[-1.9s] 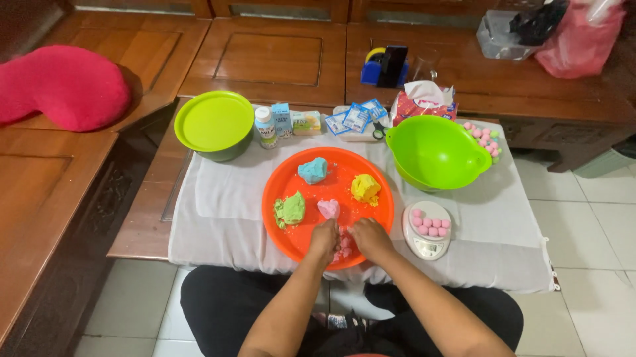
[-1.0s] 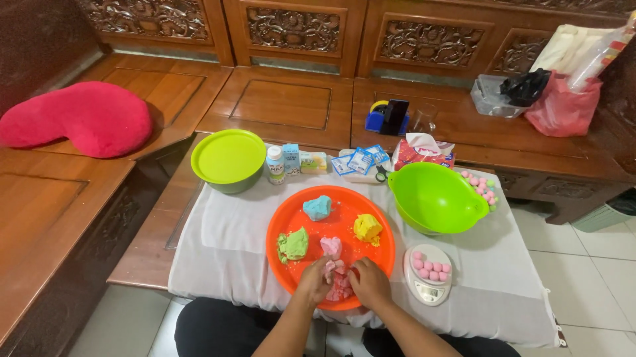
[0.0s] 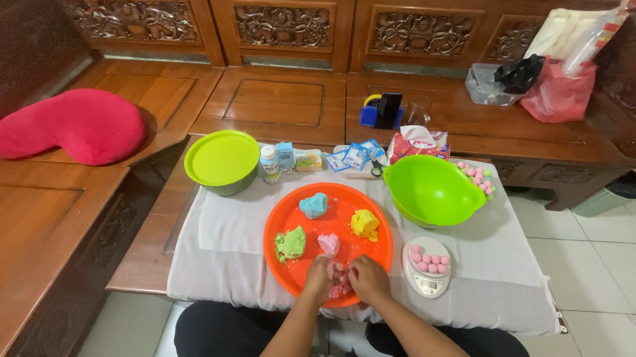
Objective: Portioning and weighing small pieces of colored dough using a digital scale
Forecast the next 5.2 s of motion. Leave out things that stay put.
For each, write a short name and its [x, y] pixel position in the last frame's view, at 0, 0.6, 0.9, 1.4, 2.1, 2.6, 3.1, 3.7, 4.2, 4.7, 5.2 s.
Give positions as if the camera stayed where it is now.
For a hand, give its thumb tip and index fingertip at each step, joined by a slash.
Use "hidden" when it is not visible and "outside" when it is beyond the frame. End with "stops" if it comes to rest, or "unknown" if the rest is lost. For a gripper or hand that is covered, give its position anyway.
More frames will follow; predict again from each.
left hand: [327, 258]/[332, 253] [329, 256]/[335, 263] [319, 246]/[334, 268] [331, 255]/[342, 275] [335, 263]/[341, 273] [325, 257]/[329, 270] [324, 254]/[333, 266] [340, 264]/[341, 255] [335, 257]/[341, 265] [336, 266]/[342, 265] [330, 256]/[336, 260]
right hand: [352, 271]/[354, 270] [351, 271]/[354, 271] [348, 267]/[349, 265] [342, 274]/[339, 269] [354, 268]/[359, 273] stops

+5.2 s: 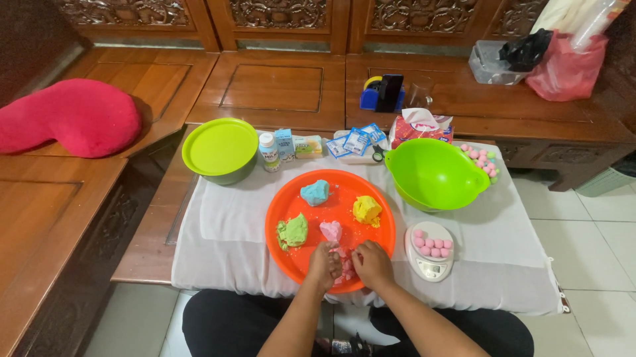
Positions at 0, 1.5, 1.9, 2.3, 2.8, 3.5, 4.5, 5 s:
small pink dough ball: [335, 255] [336, 247] [341, 248] [343, 244] [339, 252] [333, 249] [335, 252] [340, 250]
left hand: [330, 241]/[336, 245] [331, 232]/[341, 242] [335, 229]/[344, 251] [342, 235]/[348, 252] [334, 246]/[342, 246] [332, 236]/[335, 237] [332, 240]/[338, 242] [334, 233]/[343, 248]
right hand: [354, 253]/[358, 258] [358, 247]/[360, 244] [345, 253]/[344, 245] [347, 255]/[346, 248] [355, 266]/[355, 264] [355, 269]/[354, 259] [356, 256]/[358, 260] [341, 261]/[341, 245]

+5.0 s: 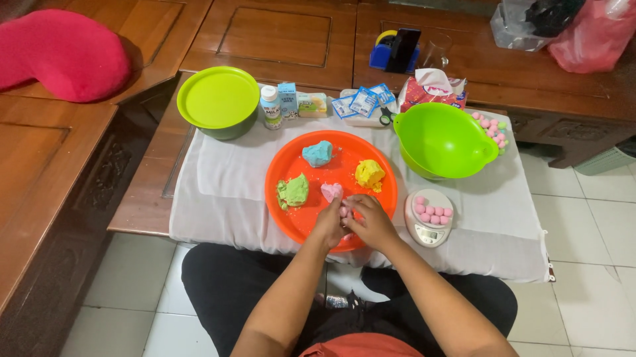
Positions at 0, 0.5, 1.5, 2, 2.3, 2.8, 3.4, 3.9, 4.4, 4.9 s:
small pink dough ball: [344, 210] [352, 205] [351, 202] [352, 199] [351, 198] [347, 197] [359, 200] [358, 201] [365, 201] [435, 196]
left hand: [338, 193]/[346, 208] [349, 203]/[350, 206] [349, 199]/[349, 206] [346, 190]/[349, 202] [349, 194]/[350, 204] [346, 190]/[354, 203] [353, 192]/[356, 202] [357, 196]/[357, 205] [361, 198]/[367, 207] [340, 206]/[343, 209]
right hand: [344, 221]/[345, 206] [351, 211]/[351, 200] [351, 210]/[351, 202] [350, 205]/[351, 192] [353, 206]/[353, 199] [350, 204]/[349, 196] [357, 204]/[356, 197] [358, 207]/[358, 197] [366, 208]/[368, 197] [433, 199]/[436, 195]

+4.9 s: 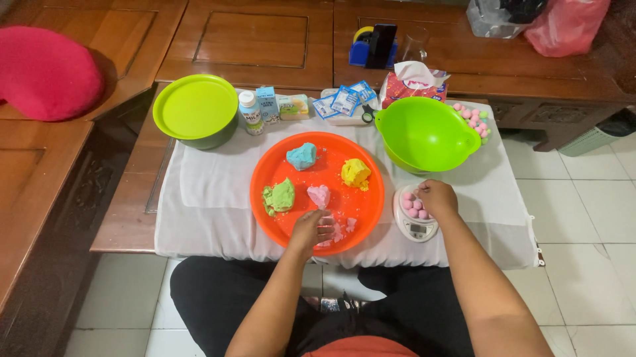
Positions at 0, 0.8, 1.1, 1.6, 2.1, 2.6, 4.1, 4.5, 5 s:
crumbly pink dough piece: [351, 224] [351, 224] [348, 224] [342, 222] [335, 219] [325, 215] [329, 215] [330, 220] [324, 217]
left hand: [324, 210]/[328, 212] [319, 208]/[316, 216] [334, 211]/[330, 223] [329, 208]/[328, 221] [315, 194]/[331, 210] [314, 195]/[324, 214] [326, 205]/[334, 204] [321, 196]/[327, 219] [311, 199]/[319, 218]
right hand: [417, 195]/[420, 190] [409, 191]/[406, 187] [355, 234]/[353, 228] [342, 235]/[342, 234] [342, 227]/[340, 221] [348, 210]/[347, 209] [340, 217]/[343, 214] [343, 223]/[342, 218] [340, 219]/[341, 218]

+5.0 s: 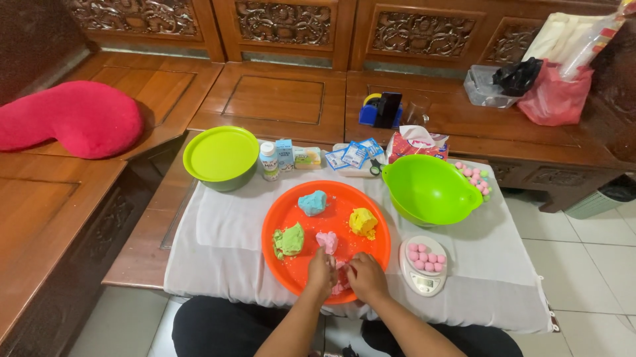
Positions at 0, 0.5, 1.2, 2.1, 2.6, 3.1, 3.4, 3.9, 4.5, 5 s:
crumbly pink dough piece: [332, 264] [335, 265] [336, 261] [341, 264] [333, 267] [325, 270] [318, 268] [327, 272] [324, 265] [303, 267]
left hand: [320, 245]/[327, 265] [327, 251]/[332, 262] [326, 243]/[339, 261] [336, 257]/[337, 270] [328, 249]/[334, 267] [319, 251]/[326, 264] [310, 248]/[314, 263] [327, 255]/[329, 271] [322, 254]/[325, 255] [293, 247]/[297, 260]
right hand: [348, 267]/[349, 266] [349, 267]/[350, 267] [343, 276]/[335, 265] [355, 272]/[349, 267] [352, 266]/[360, 274] [352, 252]/[346, 247] [348, 255]/[336, 247] [372, 262]/[359, 254] [374, 268]/[365, 257] [334, 282]/[325, 273]

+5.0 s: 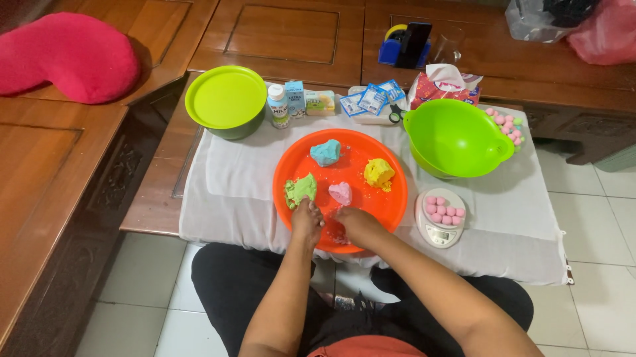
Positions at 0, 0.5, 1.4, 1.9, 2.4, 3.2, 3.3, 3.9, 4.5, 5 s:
crumbly pink dough piece: [315, 214] [310, 215] [314, 213] [336, 213] [345, 210] [342, 211] [340, 213] [338, 218] [350, 212] [354, 215]
left hand: [304, 194]/[308, 207] [299, 195]/[303, 211] [304, 194]/[308, 211] [336, 203]/[335, 202] [342, 197]/[349, 201] [344, 206]/[344, 194] [340, 201]/[344, 198] [335, 202]/[339, 216] [346, 196]/[354, 216] [350, 210]/[357, 208]
right hand: [346, 230]/[337, 220] [344, 229]/[342, 231] [333, 219]/[331, 218] [356, 231]/[355, 224] [366, 215]/[367, 215] [377, 221]/[378, 225] [375, 224]/[376, 227] [377, 223]/[377, 226] [367, 207]/[365, 209] [368, 216]/[368, 208]

